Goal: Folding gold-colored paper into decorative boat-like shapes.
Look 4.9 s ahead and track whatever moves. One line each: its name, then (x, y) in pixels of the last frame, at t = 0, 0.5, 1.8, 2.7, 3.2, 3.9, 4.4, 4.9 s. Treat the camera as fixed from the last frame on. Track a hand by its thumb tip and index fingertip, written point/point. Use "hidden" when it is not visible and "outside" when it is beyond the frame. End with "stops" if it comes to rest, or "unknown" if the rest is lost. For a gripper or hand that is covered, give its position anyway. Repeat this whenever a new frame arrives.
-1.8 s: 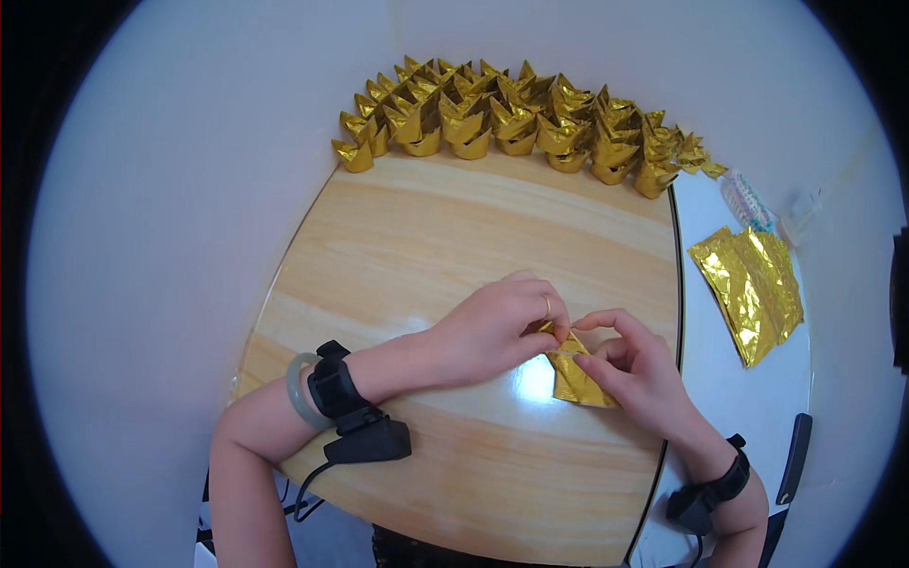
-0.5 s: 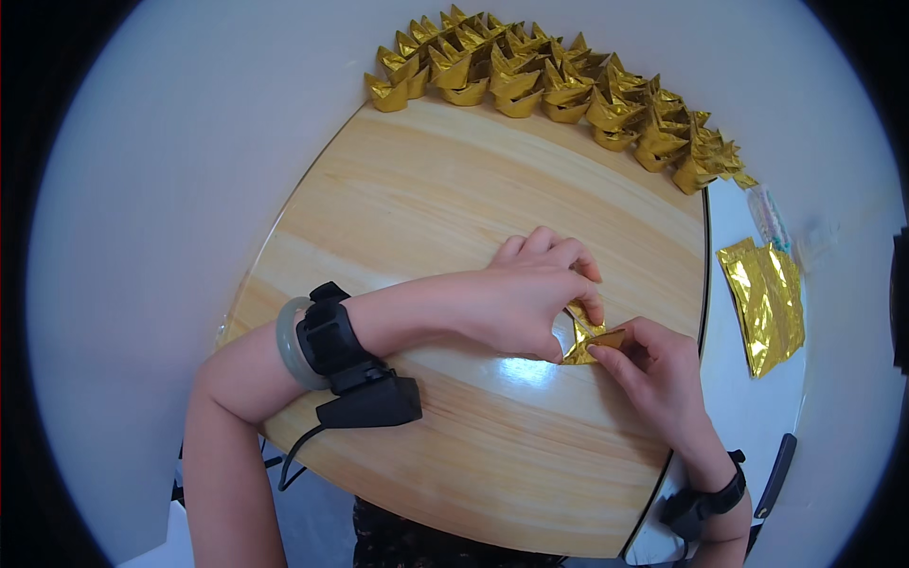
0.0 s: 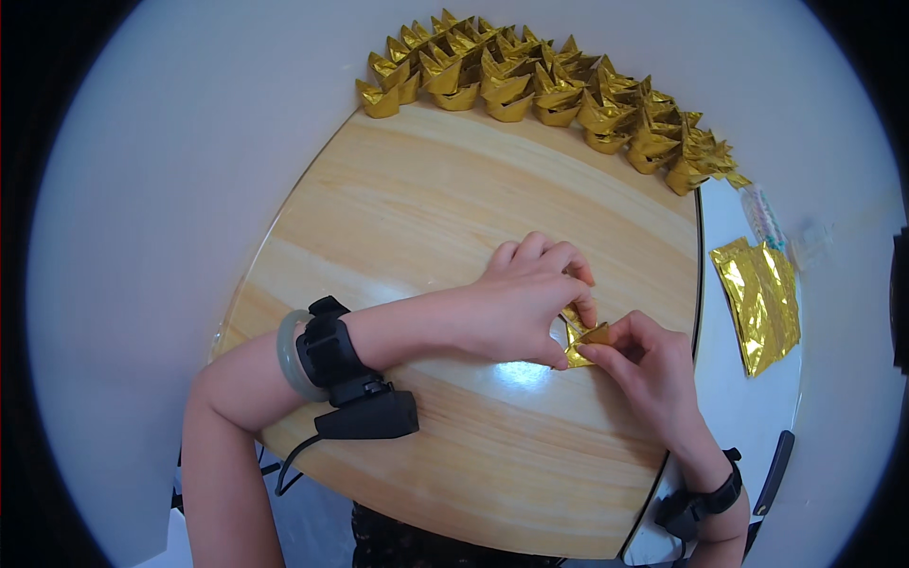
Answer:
gold paper folded into a boat: (581, 339) (579, 336) (571, 345) (566, 342) (573, 329) (575, 332) (566, 328) (589, 321)
left hand: (556, 365)/(579, 326) (553, 369)/(575, 325) (565, 324)/(565, 318) (564, 314)/(552, 306) (562, 346)/(565, 312) (557, 335)/(563, 311) (551, 335)/(558, 312) (580, 320)/(587, 306)
right hand: (584, 352)/(606, 347) (581, 348)/(602, 345) (572, 357)/(608, 326) (576, 376)/(585, 332) (579, 355)/(595, 328) (612, 352)/(614, 336) (577, 366)/(596, 339) (587, 339)/(599, 338)

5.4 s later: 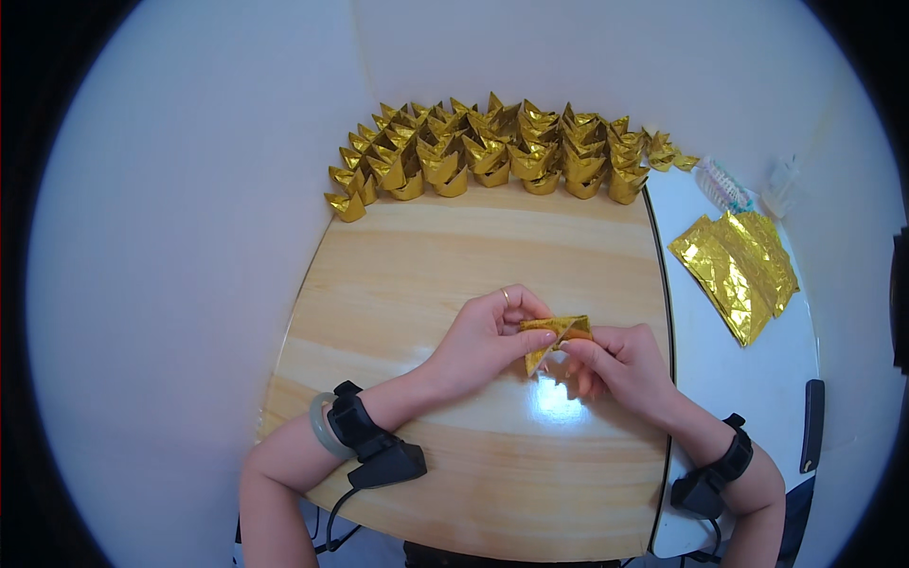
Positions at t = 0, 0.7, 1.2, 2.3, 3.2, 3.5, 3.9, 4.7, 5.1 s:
gold paper folded into a boat: (555, 337) (556, 325) (557, 328) (566, 348) (564, 357) (574, 342) (571, 329) (552, 374) (566, 376)
left hand: (549, 334)/(549, 323) (545, 334)/(545, 314) (545, 332)/(547, 319) (546, 326)/(565, 323) (541, 315)/(558, 328) (544, 315)/(566, 325) (542, 322)/(556, 328) (547, 338)/(560, 353) (546, 366)/(555, 337)
right hand: (564, 344)/(566, 371) (575, 332)/(571, 354) (573, 338)/(573, 345) (578, 337)/(568, 346) (595, 328)/(576, 304) (593, 318)/(578, 304) (591, 321)/(562, 311) (566, 391)/(563, 345) (573, 396)/(578, 353)

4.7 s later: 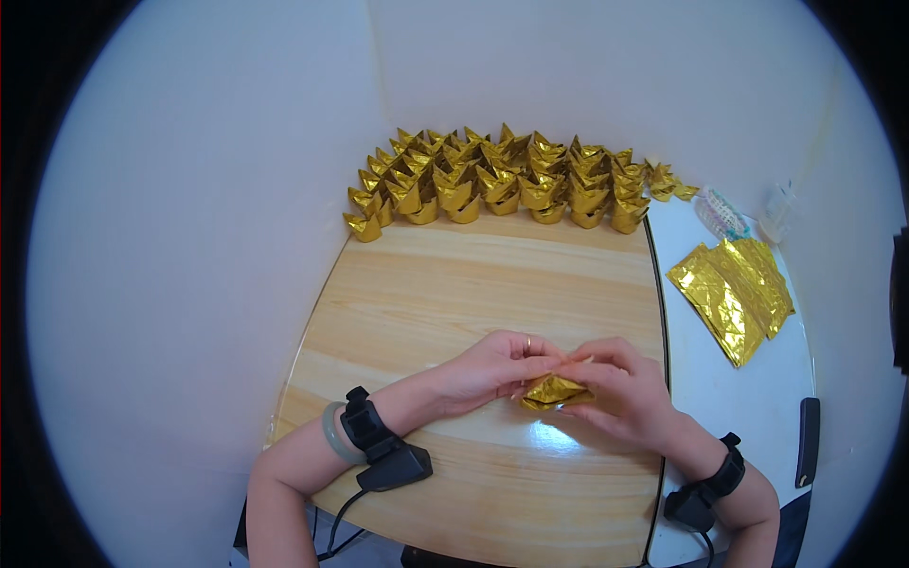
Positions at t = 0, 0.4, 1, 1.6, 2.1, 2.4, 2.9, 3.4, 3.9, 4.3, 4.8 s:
gold paper folded into a boat: (554, 392) (567, 394) (563, 392) (567, 393) (565, 391) (562, 377) (400, 207) (370, 215) (361, 212) (371, 212) (370, 211)
left hand: (550, 359)/(562, 373) (549, 383)/(558, 357) (545, 409)/(546, 396) (544, 413)/(554, 386) (546, 398)/(543, 387) (547, 366)/(550, 347) (545, 347)/(546, 315) (547, 342)/(552, 315) (552, 348)/(560, 326) (557, 332)/(567, 311) (548, 345)/(560, 325)
right hand: (567, 408)/(565, 364) (573, 414)/(579, 373) (570, 426)/(584, 388) (569, 428)/(586, 388) (586, 408)/(595, 391) (591, 395)/(592, 388) (441, 202)/(438, 192) (395, 211)/(395, 206) (382, 202)/(380, 200) (393, 205)/(391, 202) (405, 187)/(400, 185)

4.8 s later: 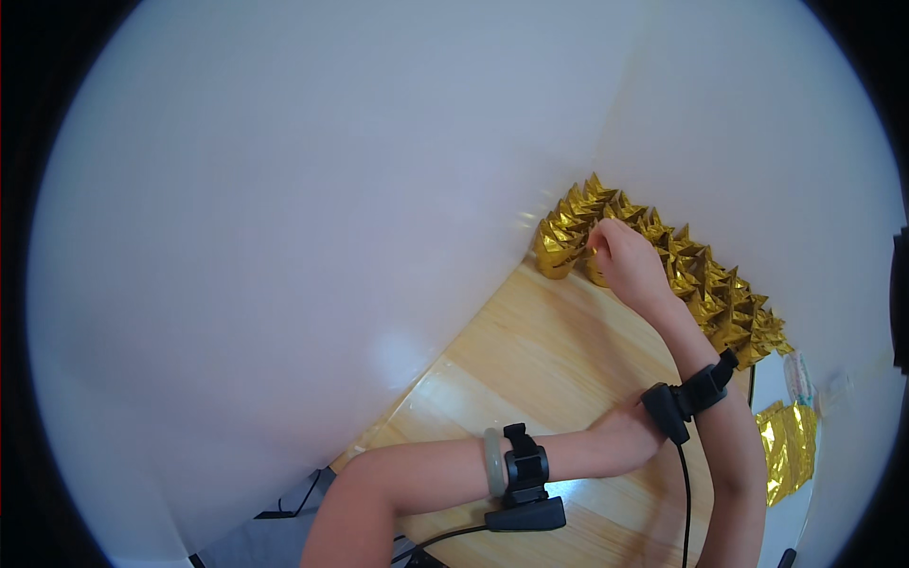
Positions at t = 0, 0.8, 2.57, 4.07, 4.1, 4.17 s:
gold foil paper sheet: (780, 453) (780, 453) (735, 495) (711, 445) stops
left hand: (649, 437)/(664, 424) (639, 438)/(654, 417) (658, 424)/(688, 403) (629, 450)/(644, 415) stops
right hand: (600, 243)/(593, 236) (690, 318)/(681, 311) (730, 471)/(719, 465) (693, 474)/(711, 441) (692, 475)/(708, 444) (690, 479)/(702, 449)

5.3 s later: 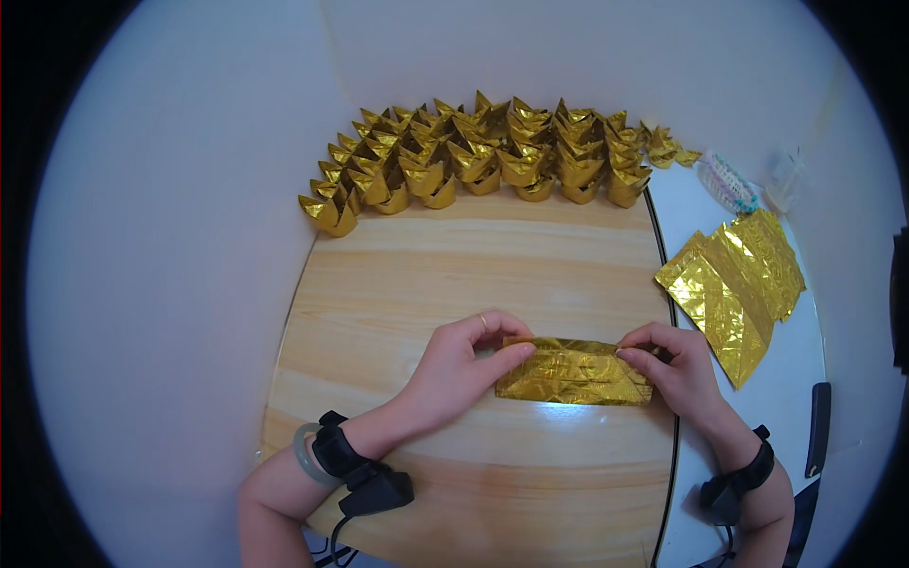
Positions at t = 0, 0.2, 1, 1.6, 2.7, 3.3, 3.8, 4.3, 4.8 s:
gold foil paper sheet: (574, 372) (578, 368) (575, 348) (575, 345) (577, 313) (569, 344) stops
left hand: (527, 352)/(527, 344) (524, 348)/(528, 339) (510, 340)/(508, 310) (505, 330)/(509, 315) (492, 319)/(496, 308) (493, 372)/(502, 373) (528, 370)/(547, 344) (524, 368)/(554, 338) (525, 374)/(551, 329)
right hand: (620, 357)/(622, 348) (628, 344)/(628, 335) (637, 336)/(639, 314) (637, 337)/(640, 319) (654, 333)/(655, 321) (634, 369)/(646, 371) (612, 361)/(611, 339) (596, 378)/(573, 338) (617, 369)/(613, 316)

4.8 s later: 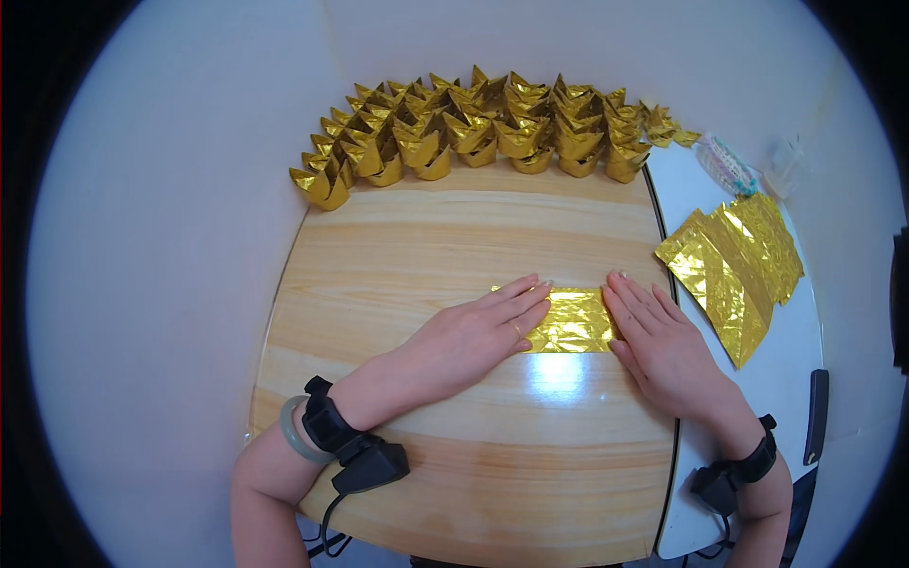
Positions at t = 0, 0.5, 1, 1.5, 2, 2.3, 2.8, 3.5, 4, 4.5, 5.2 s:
gold foil paper sheet: (567, 319) (566, 319) (565, 319) (586, 366) (585, 373) (587, 380) (586, 379) (579, 390) (577, 393) (583, 387) (579, 381)
left hand: (521, 349)/(548, 303) (520, 351)/(554, 330) (508, 339)/(521, 296) (528, 370)/(547, 296) (526, 366)/(524, 334) (521, 373)/(529, 357) (522, 384)/(537, 371) (523, 408)/(542, 389) (523, 407)/(543, 391) (518, 410)/(538, 410) (526, 410)/(565, 382)
right hand: (615, 346)/(611, 290) (584, 402)/(601, 298) (599, 382)/(627, 294) (587, 359)/(580, 321) (595, 341)/(581, 327) (596, 355)/(581, 349) (590, 360)/(585, 351) (576, 397)/(585, 354) (588, 408)/(577, 372) (638, 430)/(601, 378) (651, 412)/(632, 377)

